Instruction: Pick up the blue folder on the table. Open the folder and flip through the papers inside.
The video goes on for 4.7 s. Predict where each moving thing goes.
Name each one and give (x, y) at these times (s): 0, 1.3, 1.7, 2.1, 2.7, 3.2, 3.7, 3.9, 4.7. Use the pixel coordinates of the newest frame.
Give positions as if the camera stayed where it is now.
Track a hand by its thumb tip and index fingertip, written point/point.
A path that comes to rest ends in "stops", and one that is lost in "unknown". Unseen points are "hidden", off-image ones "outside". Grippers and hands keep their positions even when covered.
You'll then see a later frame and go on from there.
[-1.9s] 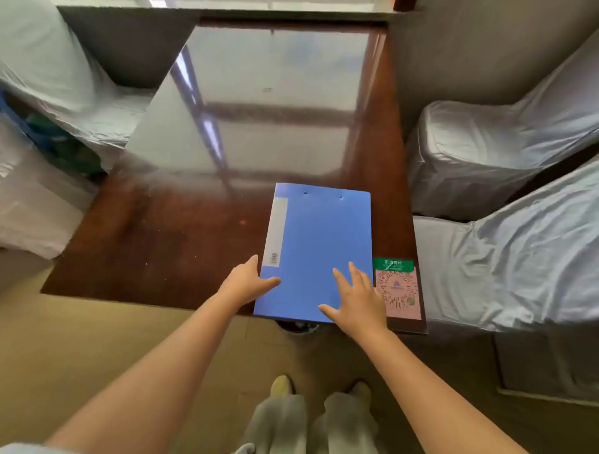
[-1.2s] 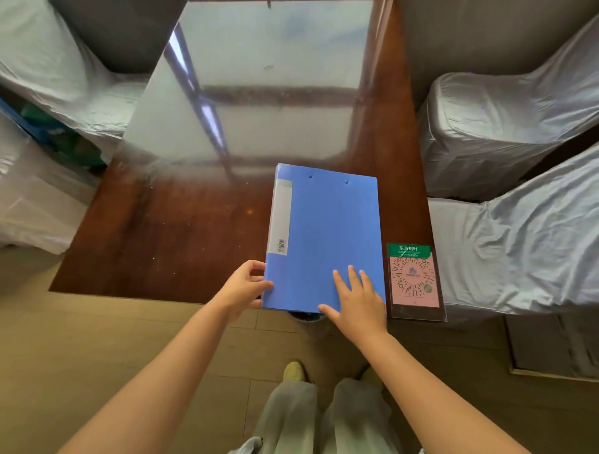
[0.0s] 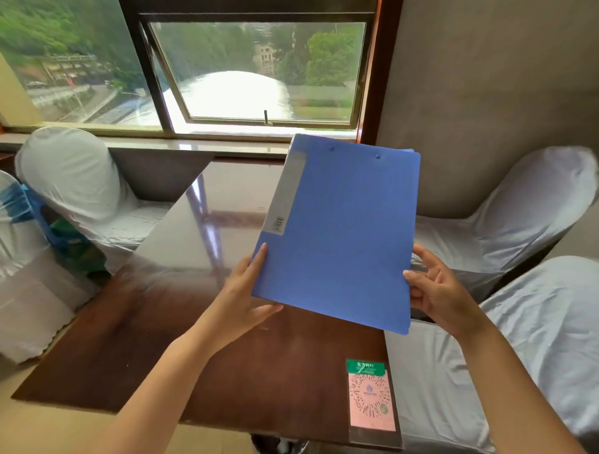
blue folder: (339, 229) (266, 220) (266, 219) (267, 230) (288, 241) (275, 240) (285, 239) (280, 239) (300, 247)
orange-bordered menu sheet: hidden (349, 226) (339, 213) (302, 220) (238, 224) (230, 227) (238, 231) (236, 229) (226, 223)
orange-bordered menu sheet: hidden hidden (399, 213) (375, 234) (374, 241) (362, 239) (364, 238) (364, 238) (293, 228)
left hand: (278, 306)/(261, 240) (250, 300)/(251, 280) (252, 303)/(250, 281) (267, 314)/(266, 288) (272, 327)/(266, 304) (262, 324)/(255, 293) (264, 326)/(261, 298) (266, 326)/(260, 295) (286, 333)/(284, 300)
right hand: (399, 273)/(395, 242) (413, 280)/(416, 233) (390, 262)/(410, 223) (307, 254)/(348, 208) (287, 243)/(268, 205) (403, 295)/(433, 240) (426, 302)/(423, 297) (433, 290)/(433, 285) (291, 304)/(291, 262)

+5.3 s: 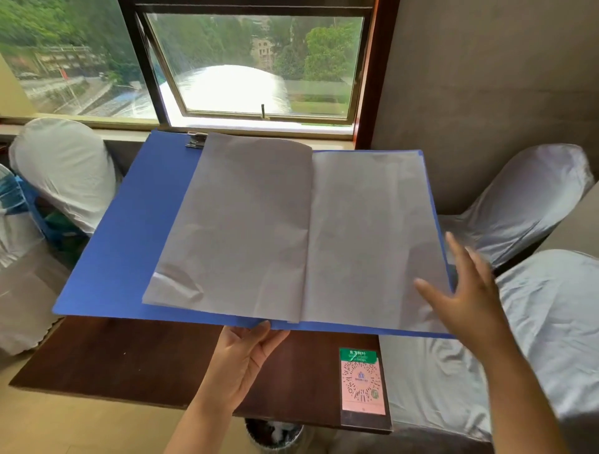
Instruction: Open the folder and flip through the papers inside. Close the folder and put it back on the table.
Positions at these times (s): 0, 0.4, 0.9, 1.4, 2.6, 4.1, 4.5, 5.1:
blue folder: (281, 236) (283, 236) (273, 244) (288, 252) (267, 245) (314, 260) (294, 312) (283, 335)
orange-bordered menu sheet: (239, 227) (233, 228) (233, 236) (190, 261) hidden hidden hidden hidden
drink picture menu sheet with blank back: (371, 236) (367, 232) (357, 223) (268, 217) (227, 237) hidden hidden hidden
left hand: (268, 326)/(262, 296) (262, 324)/(255, 292) (264, 329)/(258, 297) (276, 333)/(271, 299) (250, 331)/(245, 297) (234, 313)/(238, 306) (227, 355)/(233, 348) (224, 382)/(230, 370)
right hand: (416, 280)/(442, 233) (426, 296)/(422, 285) (414, 241)/(406, 228) (290, 295)/(297, 240) (418, 291)/(415, 261) (389, 307)/(382, 284) (345, 346)/(347, 334) (332, 379)/(335, 373)

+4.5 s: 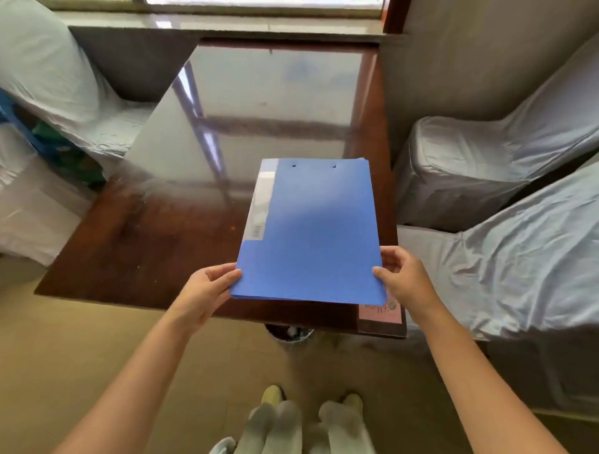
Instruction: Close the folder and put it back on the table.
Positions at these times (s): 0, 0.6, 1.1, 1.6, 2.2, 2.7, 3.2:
blue folder: (313, 227) (299, 252) stops
left hand: (241, 271)/(246, 264) (241, 294)/(245, 284) (264, 332)/(275, 296) (264, 332)/(275, 301) stops
right hand: (368, 263)/(371, 251) (349, 293)/(352, 287) (322, 326)/(326, 291) (332, 336)/(334, 303) (333, 335)/(337, 304) stops

